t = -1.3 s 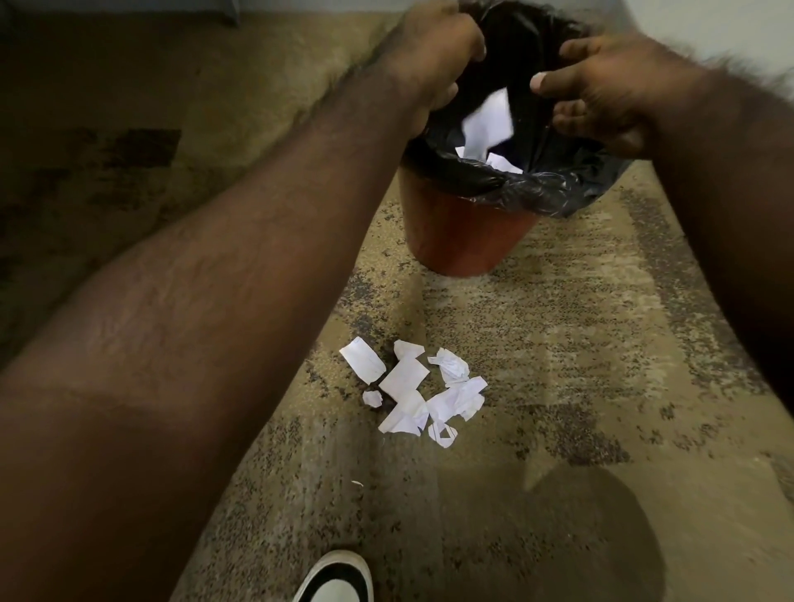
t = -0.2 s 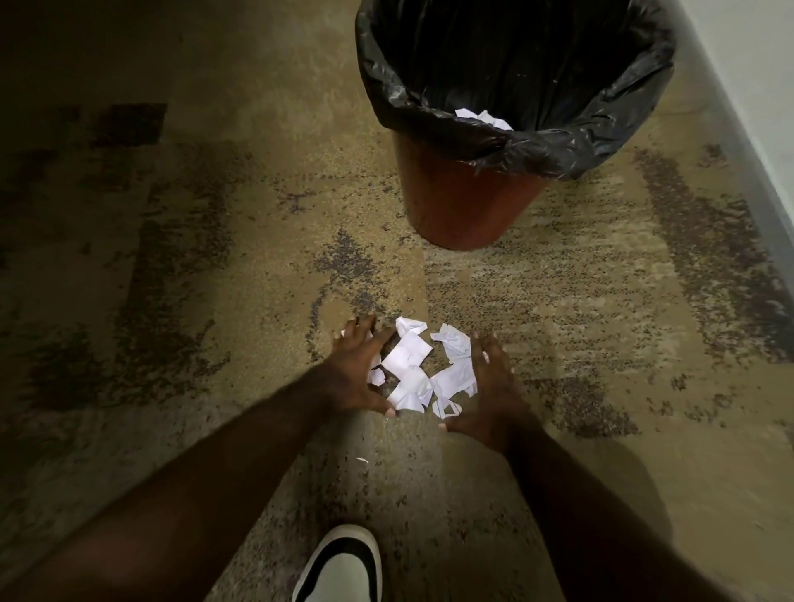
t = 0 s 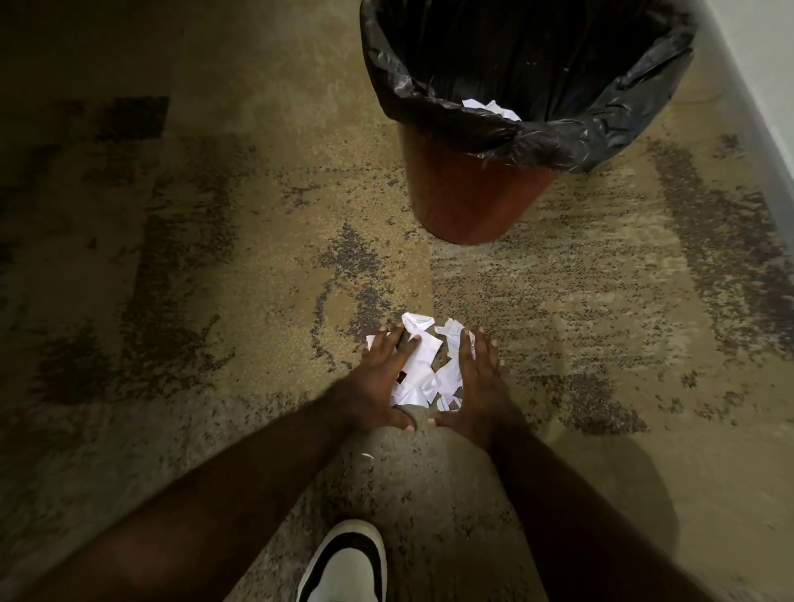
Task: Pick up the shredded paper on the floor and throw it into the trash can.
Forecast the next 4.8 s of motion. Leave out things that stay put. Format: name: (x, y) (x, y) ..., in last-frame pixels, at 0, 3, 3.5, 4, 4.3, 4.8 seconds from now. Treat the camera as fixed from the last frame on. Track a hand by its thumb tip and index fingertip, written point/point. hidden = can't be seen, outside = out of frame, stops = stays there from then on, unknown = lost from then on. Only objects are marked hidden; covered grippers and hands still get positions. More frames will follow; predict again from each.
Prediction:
small white paper scrap: hidden (400, 311) (400, 311) (402, 306) (376, 319) (325, 344)
small folded white paper scrap: (448, 402) (448, 402) (448, 402) (436, 416) (386, 439) (426, 413)

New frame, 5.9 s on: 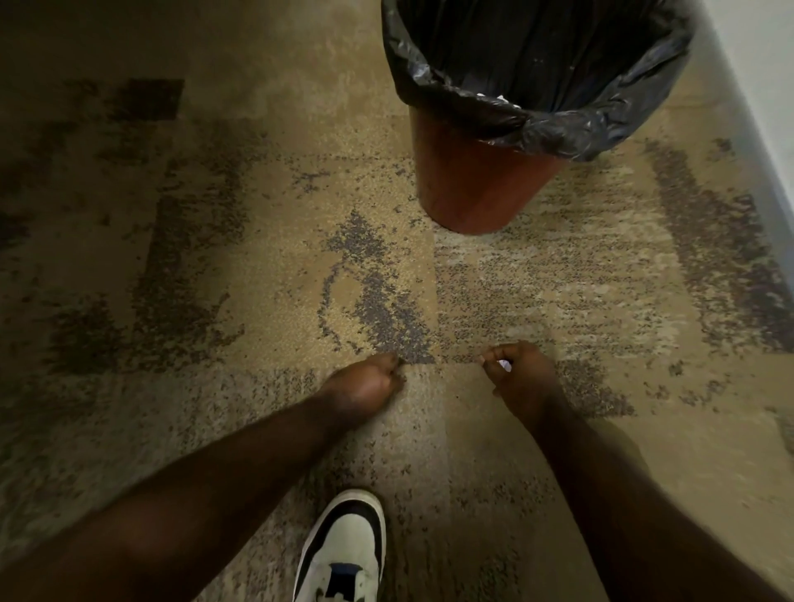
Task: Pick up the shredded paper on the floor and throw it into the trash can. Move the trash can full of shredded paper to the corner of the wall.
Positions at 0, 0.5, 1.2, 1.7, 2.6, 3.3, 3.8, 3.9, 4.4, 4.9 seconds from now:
red trash can with black liner: (515, 109) (515, 109) (515, 109) (515, 109) (521, 79) (532, 61) (558, 17) outside outside hidden
small white paper scrap: hidden (395, 293) outside hidden hidden hidden hidden hidden hidden hidden
small folded white paper scrap: (505, 365) (493, 280) (563, 19) hidden hidden hidden hidden hidden hidden hidden
left hand: (413, 389)/(413, 371) (405, 290)/(404, 290) outside outside (401, 36)/(407, 34) (411, 50)/(415, 50) (413, 26)/(420, 23) (414, 9)/(425, 3) outside unknown
right hand: (487, 356)/(489, 379) (463, 274)/(463, 281) (539, 11)/(542, 25) outside (633, 62)/(644, 78) (629, 97)/(626, 96) (663, 76)/(666, 74) (689, 54)/(696, 52) outside unknown

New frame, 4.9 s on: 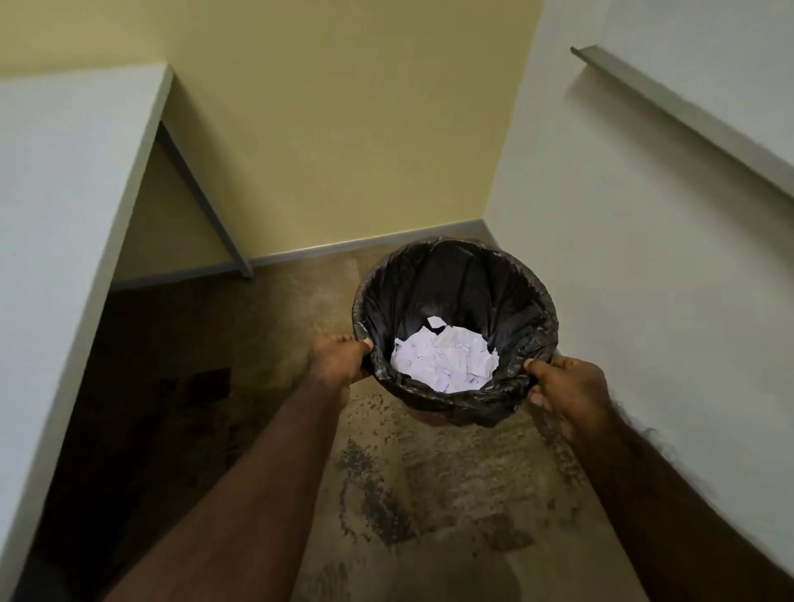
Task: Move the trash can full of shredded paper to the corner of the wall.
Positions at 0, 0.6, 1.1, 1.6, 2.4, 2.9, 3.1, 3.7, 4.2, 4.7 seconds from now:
red trash can with black liner: (454, 333) (491, 242) (521, 182) (495, 139) (476, 153) (474, 186) (472, 197) (472, 200) (470, 208) (469, 196)
left hand: (370, 345)/(370, 346) (375, 254)/(376, 257) (419, 193)/(423, 194) (411, 151)/(416, 154) (419, 155)/(426, 159) (427, 189)/(430, 194) (430, 202)/(432, 204) (434, 206)/(434, 206) (432, 213)/(432, 214) (433, 204)/(424, 197)
right hand: (526, 364)/(523, 365) (588, 292)/(585, 291) (598, 222)/(597, 222) (562, 167)/(562, 172) (517, 174)/(527, 184) (505, 202)/(512, 208) (501, 216)/(506, 222) (496, 223)/(500, 227) (495, 230)/(501, 235) (493, 206)/(506, 213)

